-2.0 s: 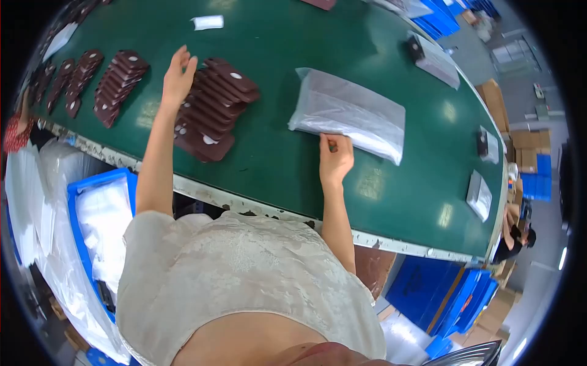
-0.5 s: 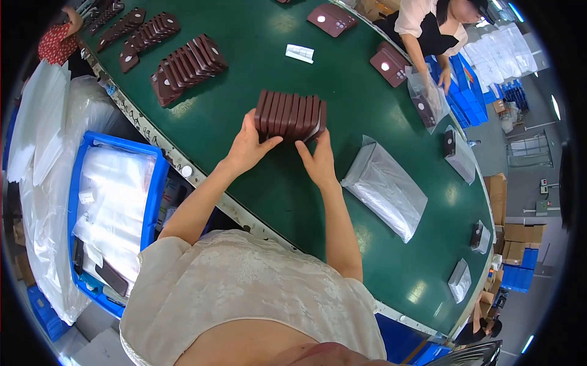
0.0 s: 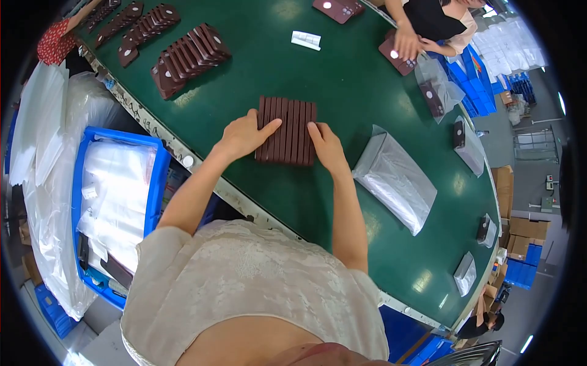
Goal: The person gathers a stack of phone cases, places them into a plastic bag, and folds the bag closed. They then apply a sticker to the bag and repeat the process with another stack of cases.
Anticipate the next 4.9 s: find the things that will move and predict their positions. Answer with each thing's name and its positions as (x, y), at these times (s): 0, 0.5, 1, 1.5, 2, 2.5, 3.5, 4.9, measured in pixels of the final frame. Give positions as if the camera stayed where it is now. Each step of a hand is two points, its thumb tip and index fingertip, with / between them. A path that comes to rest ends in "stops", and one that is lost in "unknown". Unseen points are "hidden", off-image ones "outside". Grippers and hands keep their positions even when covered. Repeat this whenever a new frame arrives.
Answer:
stack of maroon phone cases: (286, 131) (296, 119) (288, 133) (278, 140) (279, 143) (345, 178) (321, 140) (323, 101)
clear plastic bag: hidden hidden hidden hidden (100, 197) (177, 161) (333, 133) (294, 123)
left hand: (278, 125)/(255, 119) (284, 146)/(269, 112) (286, 138)/(285, 158) (140, 175)/(134, 171) (98, 178)/(101, 180) (269, 117)/(268, 121) (328, 161)/(333, 149) (298, 116)/(298, 92)
right hand: (310, 129)/(316, 124) (297, 141)/(317, 124) (283, 153)/(315, 121) (284, 158)/(299, 120) (289, 161)/(302, 120) (348, 202)/(370, 159) (282, 171)/(302, 130) (303, 126)/(335, 109)

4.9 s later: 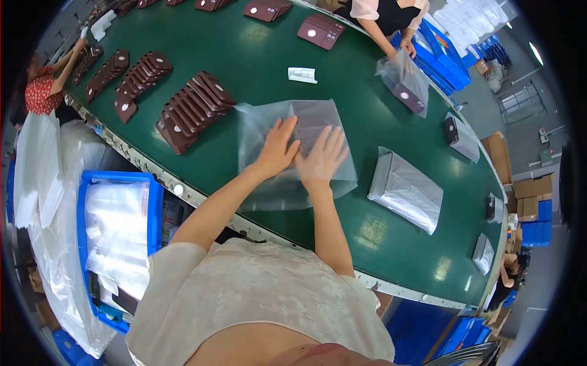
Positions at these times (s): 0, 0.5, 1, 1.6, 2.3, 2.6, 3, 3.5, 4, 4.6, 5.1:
stack of maroon phone cases: (316, 126) (341, 130) (358, 140) stops
stack of maroon phone cases: (194, 111) (194, 111) (197, 109) (210, 99) (218, 126) (216, 124) (228, 143) (226, 126) (239, 129) (363, 202) (338, 217)
clear plastic bag: (293, 154) (282, 154) (261, 147) (261, 147) (261, 147) (261, 147) (261, 147) (261, 147) (261, 147) (343, 169) (367, 173)
left hand: (292, 142)/(289, 119) (285, 161)/(289, 148) (177, 118)/(177, 119) (197, 116)/(183, 103) (208, 136)/(186, 121) (213, 143)/(192, 130) (223, 143)/(201, 141) (206, 153)/(201, 132) (232, 155)/(222, 139) (318, 200)/(320, 188) (324, 181)/(320, 176)
right hand: (299, 150)/(326, 129) (296, 137)/(295, 122) (209, 100)/(219, 82) (217, 115)/(229, 87) (225, 133)/(239, 109) (220, 145)/(236, 117) (230, 150)/(251, 125) (252, 126)/(255, 114) (232, 150)/(257, 109) (369, 229)/(377, 181) (344, 236)/(358, 198)

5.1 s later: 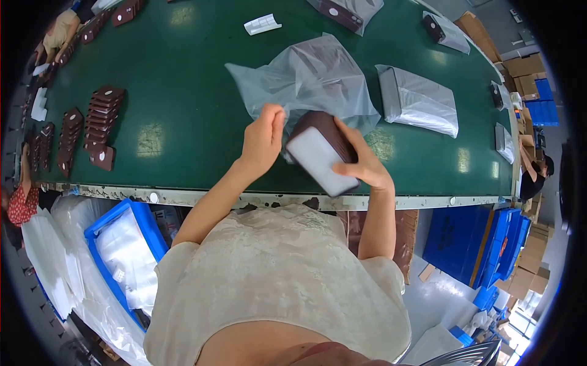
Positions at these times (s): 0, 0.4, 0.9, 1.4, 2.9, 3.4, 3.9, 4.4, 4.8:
stack of maroon phone cases: (323, 62) (323, 62) (323, 62) (323, 62) (223, 57) (260, 52) stops
stack of maroon phone cases: (322, 153) (291, 88) (292, 80) (275, 80) (213, 89) (238, 71) stops
small stack of maroon phone cases: (106, 103) (106, 103) (106, 103) (106, 103) (106, 103) (106, 103) (110, 101) (114, 92) (154, 139)
clear plastic bag: (305, 87) (305, 88) (304, 91) (284, 96) (191, 100) (187, 98) (193, 96) (203, 92) (214, 86)
left hand: (286, 119)/(281, 116) (296, 141)/(295, 136) (271, 129)/(269, 133) (229, 111)/(234, 119) (149, 116)/(145, 106) (129, 113)/(121, 104) (114, 98)/(98, 102) (122, 84)/(116, 82) (116, 131)/(127, 118)
right hand: (335, 173)/(337, 122) (280, 104)/(307, 65) (276, 98)/(296, 61) (257, 105)/(273, 65) (196, 141)/(199, 114) (166, 119)/(148, 107) (170, 120)/(154, 107) (176, 117)/(161, 105) (160, 126)/(135, 101)

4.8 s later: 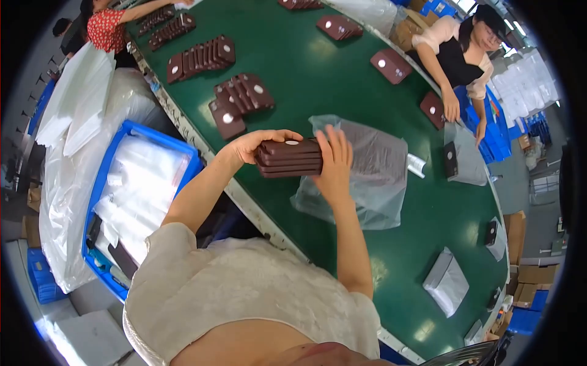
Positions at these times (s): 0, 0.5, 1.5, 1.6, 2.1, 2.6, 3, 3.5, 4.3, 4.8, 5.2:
small stack of maroon phone cases: (289, 158) (279, 165) (357, 237) (359, 242) (339, 204) (339, 212) (336, 198) (342, 202) (339, 199) (340, 201) (342, 203)
clear plastic bag: (358, 172) (358, 172) (358, 172) (365, 178) (367, 177) (368, 184) (367, 187) (369, 191) (370, 198) (373, 210) (372, 212)
left hand: (281, 127)/(295, 127) (256, 130)/(271, 132) (330, 195)/(330, 185) (331, 198)/(333, 190) (329, 172)/(329, 169) (326, 190)/(326, 187) (322, 204)/(323, 203) (325, 220)/(322, 219) (329, 210)/(327, 206) (359, 161)/(354, 165) (347, 170)/(359, 169)
right hand: (313, 164)/(324, 133) (277, 182)/(306, 154) (353, 255)/(375, 245) (358, 258)/(377, 251) (344, 217)/(358, 211) (330, 215)/(356, 215) (324, 211)/(350, 212) (330, 214)/(355, 213) (324, 224)/(353, 217) (322, 223)/(349, 222) (322, 228)/(350, 227)

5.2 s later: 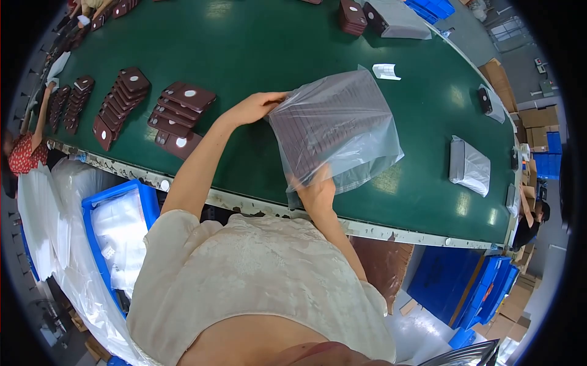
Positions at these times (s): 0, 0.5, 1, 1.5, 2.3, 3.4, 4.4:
stack of maroon phone cases: (363, 97) (363, 97) (363, 97) (363, 97) (361, 100) (356, 107) (356, 107)
stack of maroon phone cases: (328, 110) (328, 110) (328, 110) (328, 110) (316, 93) (311, 96) (311, 96)
small stack of maroon phone cases: (294, 140) (296, 136) (294, 131) (291, 123) (277, 90) (272, 92) (272, 92)
clear plastic bag: (336, 130) (339, 132) (337, 131) (333, 132) (321, 112) (316, 127) (312, 128)
left hand: (279, 104)/(292, 96) (272, 104)/(290, 97) (273, 100)/(289, 93) (280, 168)/(275, 160) (256, 111)/(257, 96) (257, 147)/(267, 136) (284, 143)/(310, 142)
right hand: (290, 176)/(317, 159) (289, 173)/(322, 160) (289, 167)/(314, 157) (292, 167)/(290, 157) (386, 135)/(391, 122) (359, 177)/(362, 173) (395, 258)/(398, 254)

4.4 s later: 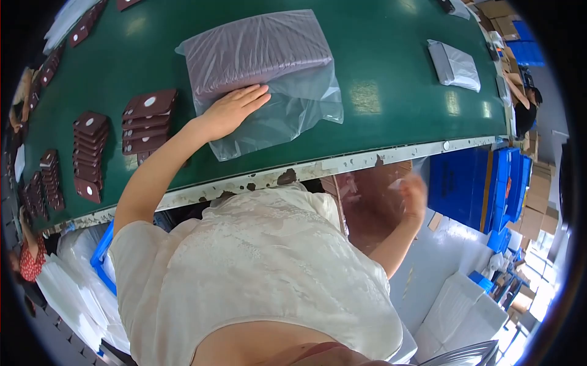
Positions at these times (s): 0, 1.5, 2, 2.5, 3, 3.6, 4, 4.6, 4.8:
white sticker sheet: outside outside outside outside outside (153, 1) stops
stack of maroon phone cases: (303, 40) (289, 29) (281, 32) stops
stack of maroon phone cases: (246, 50) (237, 40) (227, 40) stops
small stack of maroon phone cases: (203, 66) (197, 54) (186, 51) stops
small stack of maroon phone cases: (148, 124) (148, 124) (148, 124) (148, 124) (148, 124) (148, 124) (148, 124) (132, 128) (134, 106)
clear plastic bag: (262, 81) (258, 49) (256, 59) (260, 66) (263, 65) (233, 46) stops
small white sticker: hidden hidden hidden hidden hidden (192, 80) (219, 97) hidden hidden
left hand: (240, 109)/(267, 95) (183, 65)/(187, 73) (169, 12)/(164, 10) outside (158, 7)/(155, 5) (164, 94)/(192, 83) (168, 145)/(179, 134) (130, 159)/(136, 148) (111, 134)/(114, 124)
right hand: (411, 184)/(412, 179) (324, 33)/(314, 38) (322, 46)/(316, 48) (315, 49)/(314, 46) (317, 50)/(317, 47) (208, 82)/(206, 85) (218, 100)/(226, 104) (133, 130)/(117, 105) (144, 126)/(119, 97)

